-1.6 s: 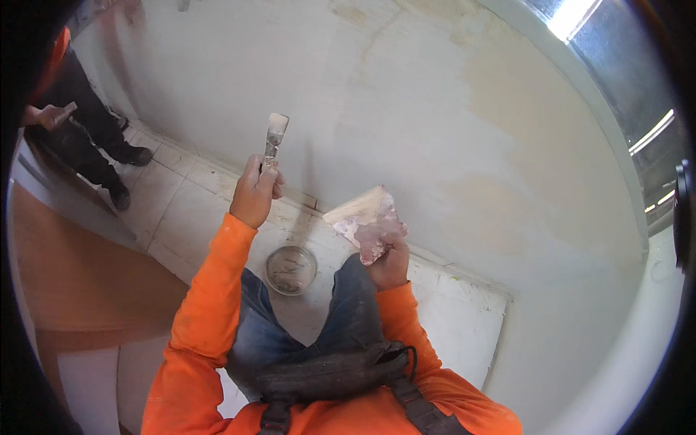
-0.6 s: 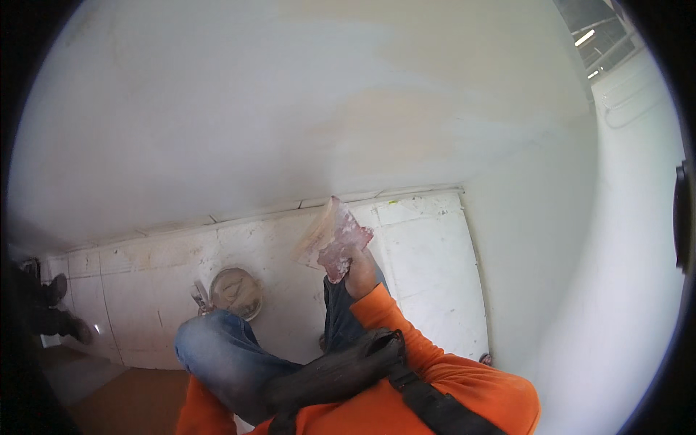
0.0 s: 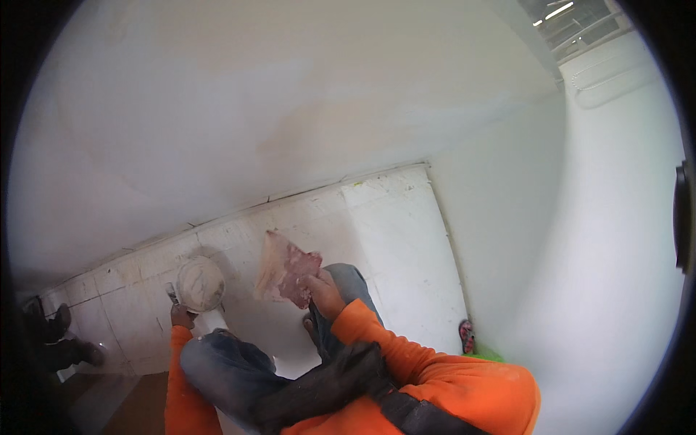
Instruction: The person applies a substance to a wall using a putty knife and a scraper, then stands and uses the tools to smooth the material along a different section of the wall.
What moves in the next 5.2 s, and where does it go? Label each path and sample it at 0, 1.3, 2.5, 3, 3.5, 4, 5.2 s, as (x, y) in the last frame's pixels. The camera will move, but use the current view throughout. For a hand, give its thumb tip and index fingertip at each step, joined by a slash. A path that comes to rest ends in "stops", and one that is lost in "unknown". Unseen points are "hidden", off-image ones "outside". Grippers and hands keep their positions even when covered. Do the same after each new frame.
narrow metal putty knife: (174, 298) hidden hidden (65, 315) hidden (36, 297) (32, 282)
wide reddish scraper: (287, 270) (401, 329) (360, 320) (330, 287) (223, 172) (258, 121) (145, 100)
right hand: (303, 281)/(294, 280) (413, 334)/(399, 328) (383, 328)/(373, 317) (328, 296)/(324, 293) (189, 187)/(206, 176) (227, 120)/(250, 131) (115, 130)/(156, 103)

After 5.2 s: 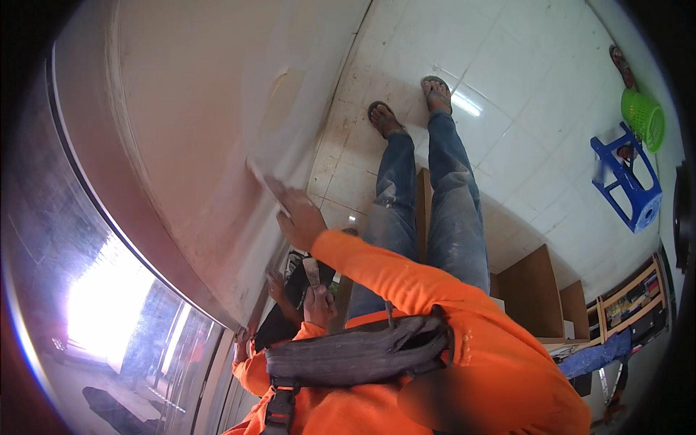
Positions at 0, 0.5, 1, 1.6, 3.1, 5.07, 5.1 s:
narrow metal putty knife: (314, 279) (320, 286) (318, 285) (311, 278) (322, 286) (330, 294) (330, 295)
wide reddish scraper: (266, 184) (292, 80) (352, 40) (347, 126) (305, 189) (326, 61) (319, 78)
left hand: (321, 288)/(326, 293) (322, 291)/(330, 297) (324, 293)/(331, 297) (321, 287)/(325, 291) (331, 292)/(336, 294) (340, 300)/(343, 299) (339, 302)/(342, 301)
right hand: (281, 209)/(271, 176) (310, 115)/(302, 79) (364, 53)/(361, 45) (340, 132)/(345, 114) (311, 207)/(302, 185) (338, 83)/(340, 69) (326, 99)/(329, 86)

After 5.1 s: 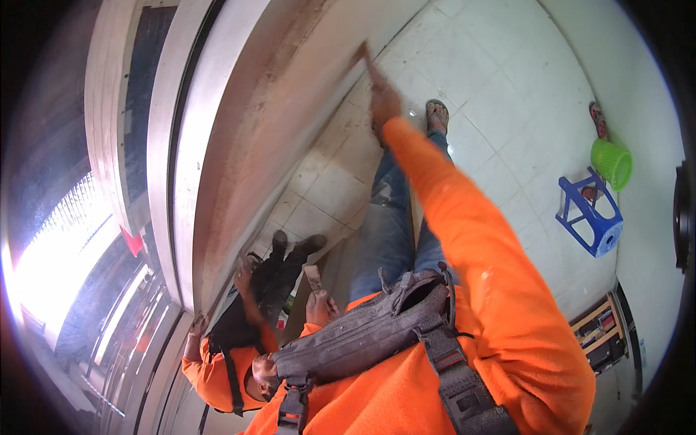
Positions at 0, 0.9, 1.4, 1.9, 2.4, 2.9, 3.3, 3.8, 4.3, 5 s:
narrow metal putty knife: (316, 286) (324, 278) (326, 279) (320, 276) (327, 282) (332, 275) (326, 275) (337, 268) (347, 251) (345, 261)
wide reddish scraper: (371, 65) (291, 112) (386, 68) (341, 144) (281, 161) (330, 87) (354, 161) (299, 141) (458, 11) (381, 4)
left hand: (326, 295)/(327, 295) (333, 282)/(333, 283) (338, 289)/(333, 286) (333, 284)/(334, 286) (338, 290)/(335, 291) (341, 281)/(340, 282) (342, 284)/(338, 284) (344, 274)/(343, 275) (364, 259)/(360, 259) (366, 270)/(360, 263)
right hand: (373, 85)/(375, 76) (282, 164)/(284, 120) (393, 61)/(390, 57) (342, 167)/(342, 137) (296, 195)/(281, 163) (316, 128)/(333, 86) (351, 178)/(348, 158) (301, 177)/(290, 141) (500, 44)/(482, 5) (422, 54)/(364, 26)

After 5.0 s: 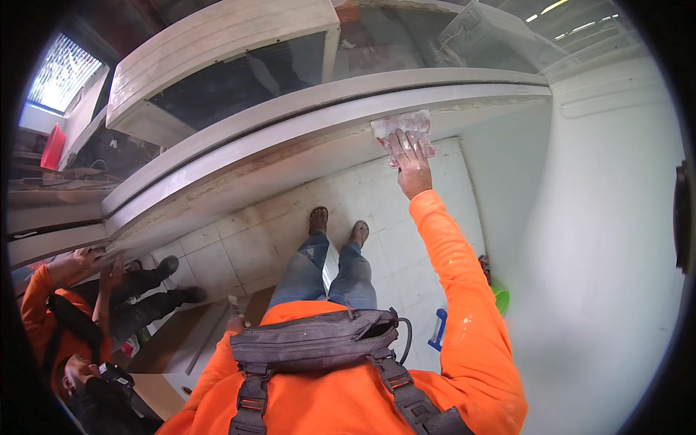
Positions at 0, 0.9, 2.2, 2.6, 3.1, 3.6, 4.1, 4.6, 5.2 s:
narrow metal putty knife: (236, 308) (242, 305) (219, 292) (214, 249) (264, 172) (278, 147) (310, 154) (309, 152) (312, 142)
wide reddish scraper: (402, 133) (380, 180) (288, 183) (356, 195) (391, 174) (404, 148) (433, 130) (426, 126) (463, 135)
left hand: (254, 323)/(248, 316) (258, 318)/(250, 313) (229, 304)/(226, 306) (223, 260)/(217, 257) (257, 190)/(253, 182) (264, 155)/(265, 139) (291, 155)/(299, 139) (291, 155)/(298, 138) (291, 146)/(297, 134)
right hand: (401, 160)/(393, 136) (328, 155)/(323, 151) (294, 204)/(294, 195) (379, 204)/(372, 195) (397, 194)/(393, 184) (401, 174)/(405, 152) (423, 152)/(434, 132) (413, 149)/(427, 127) (467, 158)/(469, 140)

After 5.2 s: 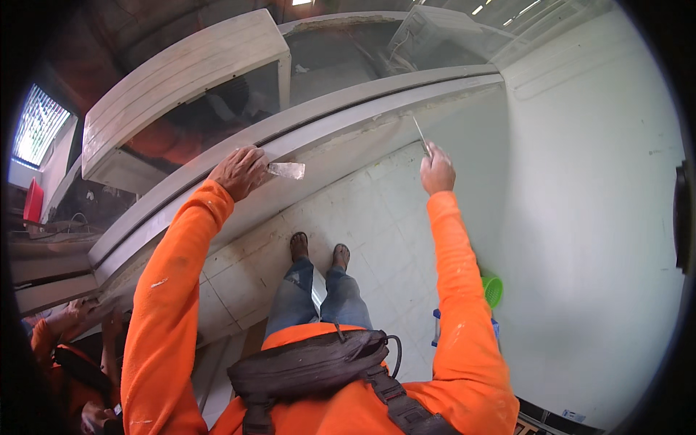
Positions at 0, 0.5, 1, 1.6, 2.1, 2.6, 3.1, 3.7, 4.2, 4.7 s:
narrow metal putty knife: (278, 169) (279, 170) (280, 170) (283, 169) (280, 169) (276, 169) (273, 169) (255, 168) (250, 168) (250, 165)
wide reddish scraper: (422, 137) (406, 126) (404, 117) (392, 123) (406, 134) (394, 157) (368, 146) (399, 160) (346, 155) (352, 193)
left hand: (259, 176)/(263, 162) (260, 176)/(264, 161) (264, 175)/(265, 162) (265, 175)/(267, 162) (264, 176)/(266, 163) (258, 175)/(262, 161) (257, 173)/(261, 160) (245, 171)/(250, 158) (243, 172)/(246, 157) (239, 171)/(243, 155)
right hand: (429, 158)/(429, 140) (416, 138)/(408, 125) (419, 122)/(411, 116) (400, 125)/(390, 120) (405, 145)/(396, 134) (404, 167)/(400, 161) (359, 161)/(365, 151) (395, 176)/(399, 167) (335, 168)/(350, 153) (362, 198)/(357, 194)

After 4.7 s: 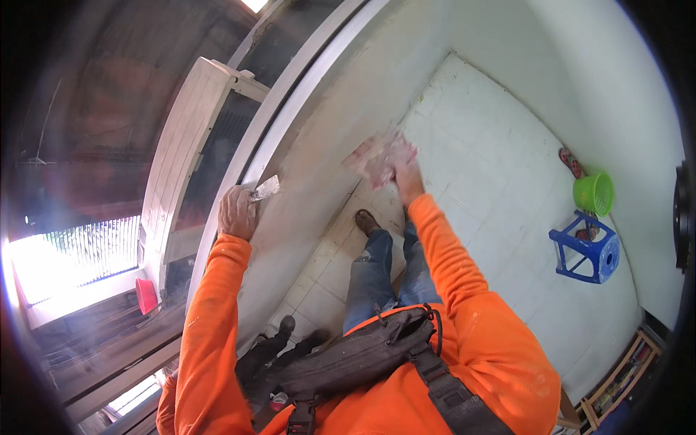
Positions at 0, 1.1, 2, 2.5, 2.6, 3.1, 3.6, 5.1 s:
narrow metal putty knife: (260, 192) (274, 186) (278, 183) (277, 185) (274, 188) (275, 185) (272, 187) (261, 194)
wide reddish scraper: (380, 158) (390, 64) (414, 81) (337, 156) (319, 209) (407, 83) (308, 243) (310, 200)
left hand: (254, 202)/(248, 189) (263, 196)/(255, 185) (267, 194)/(261, 182) (266, 196)/(260, 183) (264, 199)/(259, 186) (265, 198)/(259, 185) (263, 198)/(257, 187) (251, 205)/(247, 191)
right hand: (393, 158)/(387, 156) (407, 79)/(398, 60) (419, 96)/(422, 86) (347, 177)/(335, 162) (334, 217)/(320, 206) (415, 98)/(415, 85) (311, 240)/(302, 227) (309, 219)/(311, 200)

